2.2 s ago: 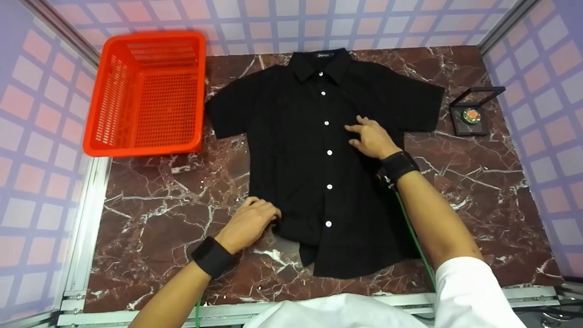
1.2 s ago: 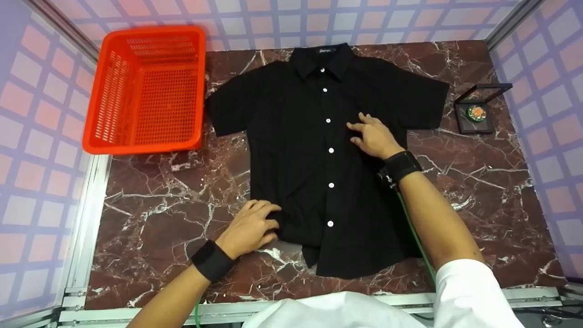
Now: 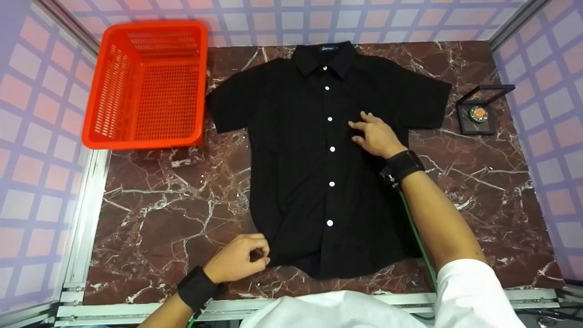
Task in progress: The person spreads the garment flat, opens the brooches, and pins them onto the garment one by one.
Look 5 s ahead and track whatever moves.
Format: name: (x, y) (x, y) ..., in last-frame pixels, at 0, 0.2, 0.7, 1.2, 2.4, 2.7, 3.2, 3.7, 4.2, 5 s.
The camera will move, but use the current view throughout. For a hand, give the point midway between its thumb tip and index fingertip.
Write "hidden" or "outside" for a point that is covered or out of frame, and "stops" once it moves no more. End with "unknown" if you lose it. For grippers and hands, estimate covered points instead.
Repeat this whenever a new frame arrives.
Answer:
round green and orange brooch: (478, 115) (478, 115) (478, 115) (478, 115) (478, 115) (478, 115) (473, 112) (472, 112) (476, 113) (418, 104)
left hand: (263, 255) (265, 244) (259, 230) (252, 234) (278, 144) (298, 130) (319, 129) (337, 105) (345, 93) (348, 93)
right hand: (348, 128) (349, 128) (349, 128) (349, 128) (432, 109) (469, 110) (472, 104) (473, 108) (475, 107) (416, 101)

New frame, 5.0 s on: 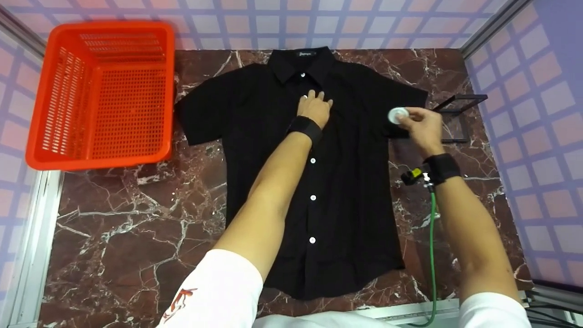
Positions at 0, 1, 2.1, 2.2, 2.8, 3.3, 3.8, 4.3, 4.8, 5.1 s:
round green and orange brooch: (398, 116) (355, 111) (343, 106) stops
right hand: (395, 110) (349, 106) (338, 101) (338, 101) (340, 101) (340, 102) (340, 102) (342, 98) (338, 99) (337, 100)

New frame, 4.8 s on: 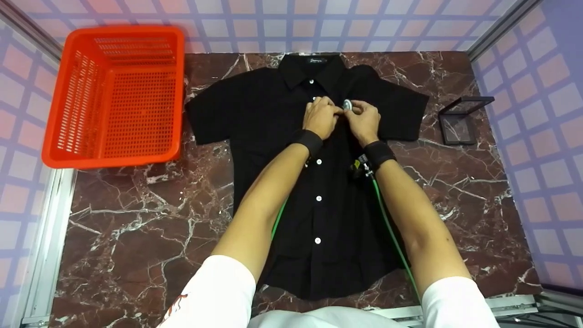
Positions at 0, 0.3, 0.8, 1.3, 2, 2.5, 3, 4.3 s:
left hand: (338, 110) (336, 111) (328, 112) (326, 112) unknown

